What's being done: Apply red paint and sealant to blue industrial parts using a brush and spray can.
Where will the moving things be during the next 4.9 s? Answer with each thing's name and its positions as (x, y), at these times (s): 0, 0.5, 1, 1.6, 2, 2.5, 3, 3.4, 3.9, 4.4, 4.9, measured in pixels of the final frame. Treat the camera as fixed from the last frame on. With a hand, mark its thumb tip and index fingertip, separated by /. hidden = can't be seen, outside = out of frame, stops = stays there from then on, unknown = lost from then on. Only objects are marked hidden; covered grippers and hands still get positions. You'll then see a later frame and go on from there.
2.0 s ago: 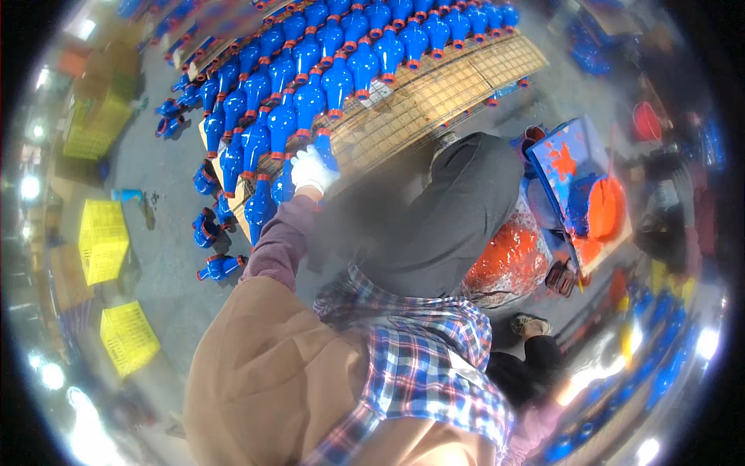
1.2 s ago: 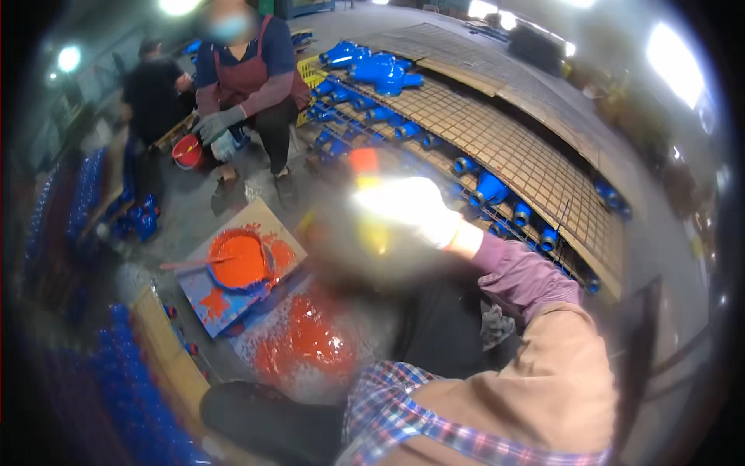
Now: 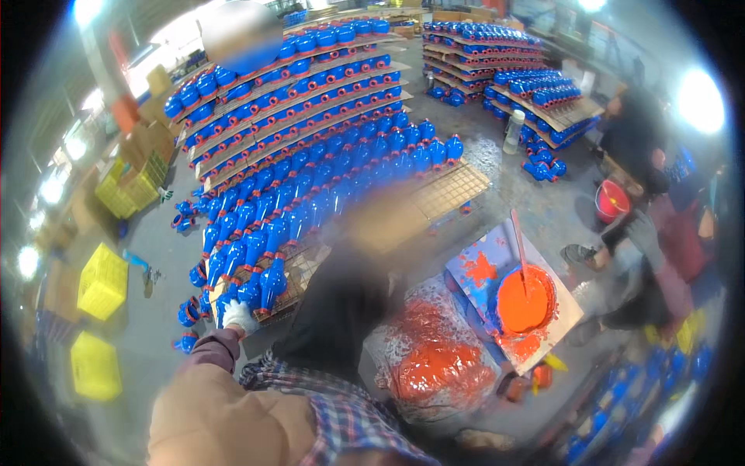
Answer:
yellow-handled paintbrush: hidden hidden hidden (561, 344) (559, 352) (535, 367) (535, 324) (536, 362) (519, 369) (521, 379) (474, 398)
blue valve housing: hidden hidden hidden (441, 377) (439, 311) (432, 294) (416, 278) (439, 296) (423, 374) (418, 367) (448, 336)
left hand: (257, 323)/(244, 308) (269, 319)/(256, 303) (296, 269)/(283, 248) (414, 309)/(467, 349) (414, 251)/(464, 289) (422, 237)/(452, 274) (395, 225)/(427, 258) (427, 312)/(452, 282) (390, 382)/(405, 398) (407, 369)/(428, 380) (463, 322)/(472, 319)

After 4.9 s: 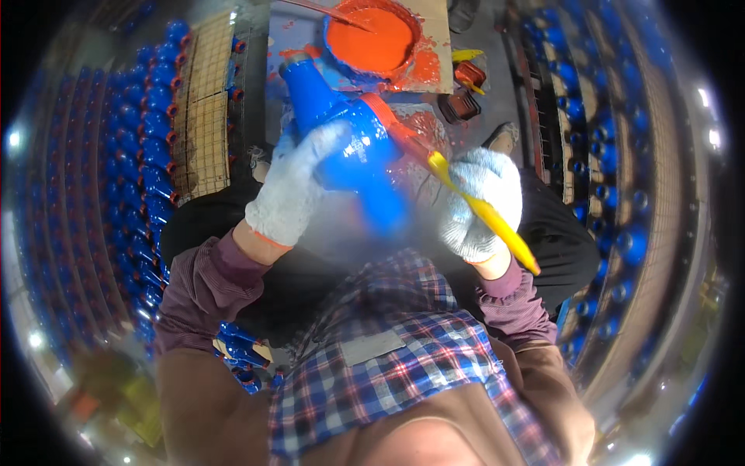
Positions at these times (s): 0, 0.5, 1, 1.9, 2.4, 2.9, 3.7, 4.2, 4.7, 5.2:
yellow-handled paintbrush: (448, 175) (464, 211) (437, 38) (470, 114) (458, 118) (532, 126) (439, 77) (476, 134) (469, 133) (499, 147)
blue valve housing: (349, 142) (338, 126) (355, 159) (358, 188) (345, 185) (347, 142) (376, 174) (370, 188) (364, 183) (379, 188)
left hand: (336, 126)/(342, 109) (298, 88)/(344, 90) (360, 186)/(353, 128) (333, 178)/(350, 169) (351, 191)/(407, 183) (287, 147)/(331, 105) (376, 199)/(381, 142) (389, 198)/(383, 159) (335, 157)/(397, 158) (339, 193)/(381, 141)
right hand: (432, 192)/(438, 171) (454, 211)/(446, 200) (430, 25)/(440, 35) (475, 125)/(473, 104) (466, 132)/(469, 111) (539, 135)/(540, 116) (428, 75)/(438, 71) (469, 136)/(471, 125) (471, 147)/(474, 129) (499, 162)/(504, 141)

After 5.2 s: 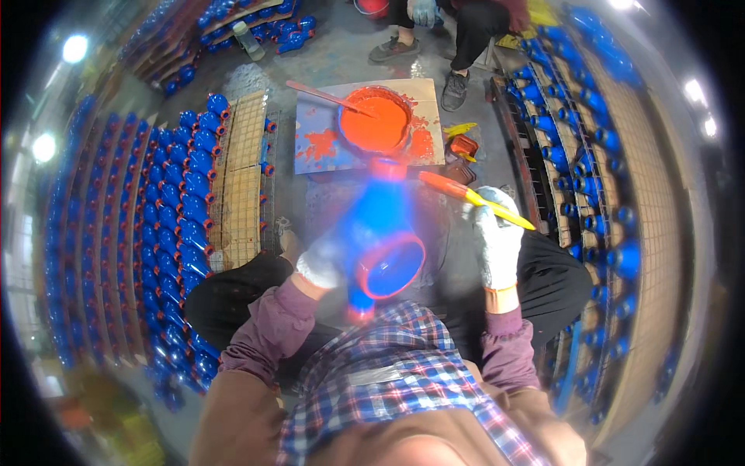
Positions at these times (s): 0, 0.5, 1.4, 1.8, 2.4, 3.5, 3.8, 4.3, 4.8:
yellow-handled paintbrush: (475, 198) (489, 213) (440, 254) (506, 200) (529, 156) (459, 164) (427, 187) (509, 143) (610, 62)
blue valve housing: (380, 239) (377, 233) (376, 224) (352, 197) (161, 234) (248, 307) (239, 306) hidden hidden
left hand: (346, 237)/(383, 205) (374, 271)/(379, 199) (374, 240)/(380, 191) (361, 202)/(347, 168) (135, 253)/(179, 199) (259, 297)/(233, 304) (247, 303)/(238, 306) (239, 285)/(215, 280) (223, 292)/(214, 286)
right hand: (476, 210)/(479, 192) (488, 226)/(496, 210) (430, 241)/(434, 223) (503, 202)/(506, 189) (526, 163)/(518, 134) (465, 172)/(447, 150) (425, 189)/(403, 170) (496, 163)/(483, 149) (600, 74)/(597, 59)

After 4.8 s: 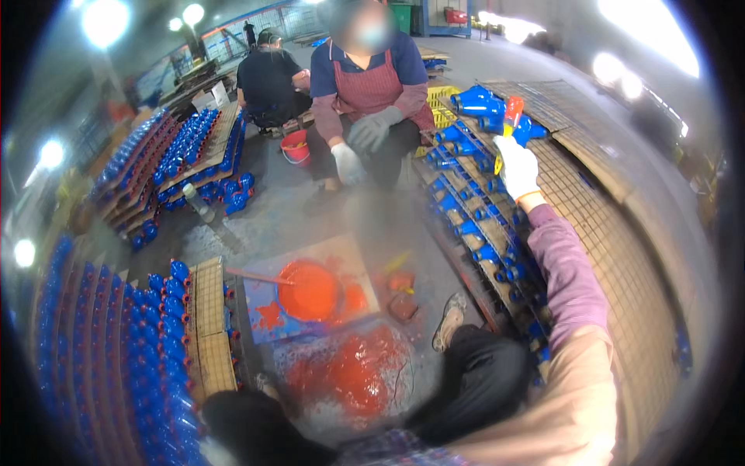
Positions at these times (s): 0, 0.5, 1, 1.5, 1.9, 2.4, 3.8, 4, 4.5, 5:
yellow-handled paintbrush: (508, 134) (483, 107) (483, 145) (422, 254) (344, 250) (361, 294) (364, 313) (338, 324) (343, 360) (354, 379)
blue valve housing: (519, 128) (516, 127) (516, 152) (351, 399) (281, 374) (242, 368) (301, 398) (321, 400) (295, 391) (285, 370)
left hand: (217, 442)/(207, 437) (210, 393)/(204, 388) (205, 381)/(199, 379) (253, 354)/(267, 333) (249, 333)/(307, 327) (215, 349)/(267, 337) (320, 417)/(323, 407) (333, 429)/(340, 420) (317, 399)/(295, 372) (261, 345)/(292, 342)
right hand: (501, 153)/(494, 141) (477, 124)/(475, 118) (479, 160)/(481, 164) (390, 332)/(413, 298) (336, 256)/(332, 250) (373, 276)/(359, 282) (367, 297)/(363, 308) (331, 313)/(334, 317) (339, 366)/(322, 359) (356, 397)/(340, 386)

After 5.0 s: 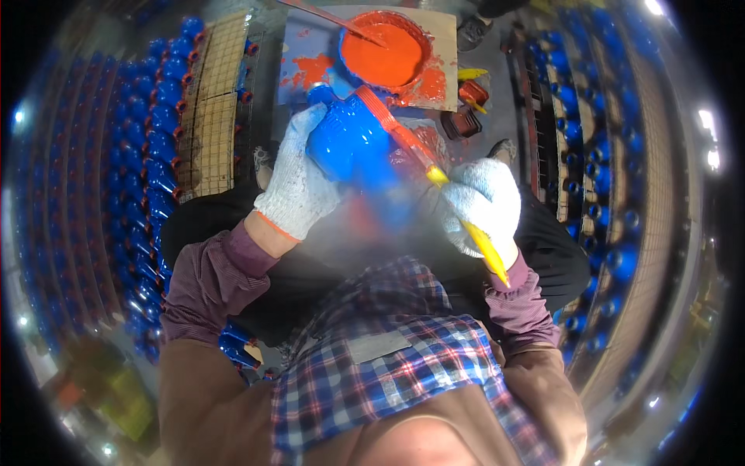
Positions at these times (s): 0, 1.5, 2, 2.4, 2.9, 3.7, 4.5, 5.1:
yellow-handled paintbrush: (446, 186) (475, 132) (468, 134) (509, 138) (528, 115) (467, 148) (467, 155) (509, 186)
blue valve housing: (353, 142) (362, 189) (361, 194) (380, 171) (382, 189) (366, 192) (355, 199) (363, 198)
left hand: (310, 99)/(352, 106) (371, 194)/(365, 164) (337, 181)/(387, 175) (351, 178)/(373, 138) (378, 150)/(398, 140) (384, 215)/(379, 161) (331, 174)/(399, 174) (363, 245)/(376, 156)
right hand: (431, 211)/(431, 190) (471, 136)/(469, 117) (474, 145)/(475, 129) (516, 149)/(518, 130) (537, 111)/(529, 100) (463, 147)/(466, 139) (473, 169)/(477, 147) (514, 203)/(522, 181)

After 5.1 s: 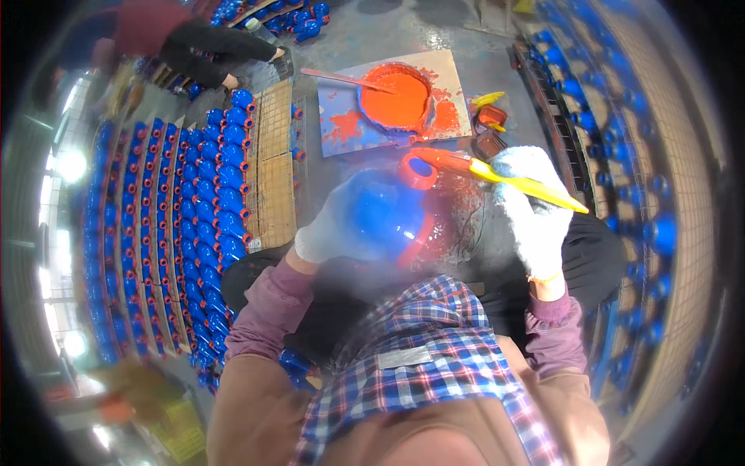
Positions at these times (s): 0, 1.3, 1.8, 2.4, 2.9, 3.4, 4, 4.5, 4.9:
yellow-handled paintbrush: (491, 175) (457, 195) (469, 182) (456, 141) (450, 196) (441, 139) (457, 148) (468, 112) (451, 104)
blue valve housing: (384, 214) (389, 220) (390, 233) (352, 198) (364, 198) (371, 197) (349, 178) (219, 254) (280, 279)
left hand: (390, 254)/(389, 180) (405, 236)/(399, 190) (357, 210)/(411, 209) (323, 187)/(384, 172) (362, 190)/(367, 156) (339, 173)/(365, 157) (301, 171)/(347, 155) (189, 262)/(208, 225) (273, 277)/(268, 270)
right hand: (500, 188)/(502, 167) (454, 205)/(454, 190) (476, 196)/(476, 181) (468, 158)/(464, 137) (457, 212)/(452, 192) (448, 159)/(443, 133) (467, 164)/(462, 144) (459, 116)/(442, 98) (443, 109)/(432, 90)

